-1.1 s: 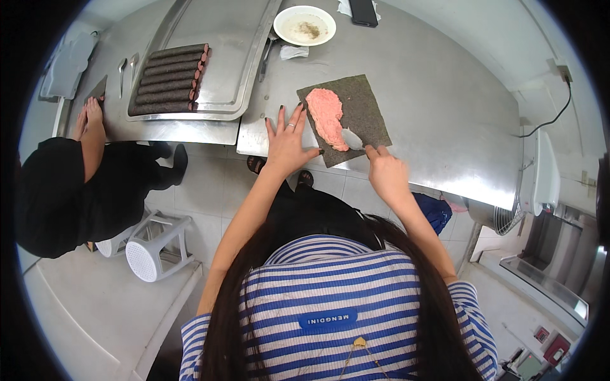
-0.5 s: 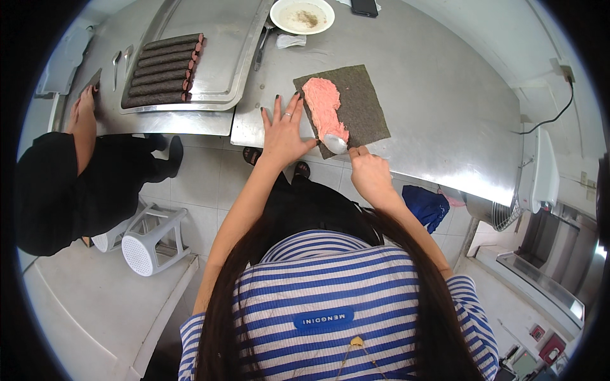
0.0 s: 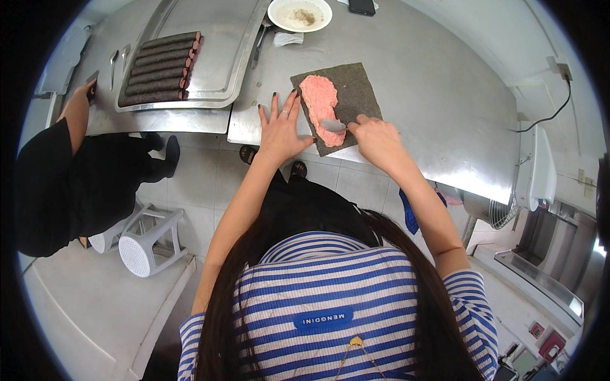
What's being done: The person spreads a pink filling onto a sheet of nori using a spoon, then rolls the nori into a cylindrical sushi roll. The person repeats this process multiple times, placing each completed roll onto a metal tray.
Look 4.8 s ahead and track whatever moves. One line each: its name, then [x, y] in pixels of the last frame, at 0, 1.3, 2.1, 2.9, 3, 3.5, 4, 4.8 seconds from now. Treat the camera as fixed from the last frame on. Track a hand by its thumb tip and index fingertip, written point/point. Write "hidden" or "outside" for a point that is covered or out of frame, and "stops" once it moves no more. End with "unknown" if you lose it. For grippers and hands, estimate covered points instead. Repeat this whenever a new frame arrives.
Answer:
metal spoon: [340, 127] [344, 156] [335, 125] [321, 91] [321, 88] [321, 80] [330, 78] [340, 123]
right hand: [362, 134]/[356, 130] [365, 166]/[361, 157] [355, 134]/[353, 126] [339, 96]/[339, 93] [340, 94]/[338, 87] [336, 84]/[339, 82] [344, 80]/[346, 78] [364, 118]/[356, 119]

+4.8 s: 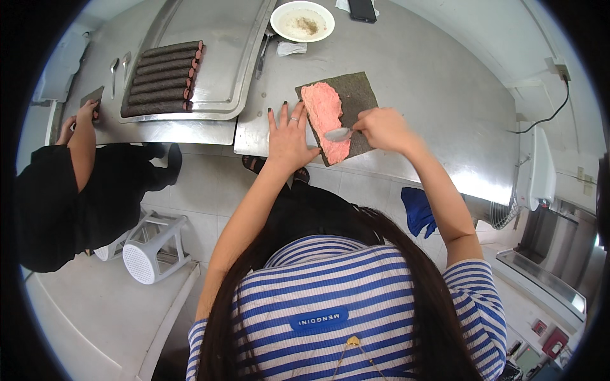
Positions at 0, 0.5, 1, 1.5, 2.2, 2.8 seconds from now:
metal spoon: [345, 132] [338, 82] [339, 95] [348, 143] [354, 147] [338, 162]
right hand: [369, 127]/[361, 128] [359, 84]/[347, 79] [361, 98]/[352, 96] [372, 147]/[362, 144] [374, 147]/[370, 145] [357, 177]/[353, 169]

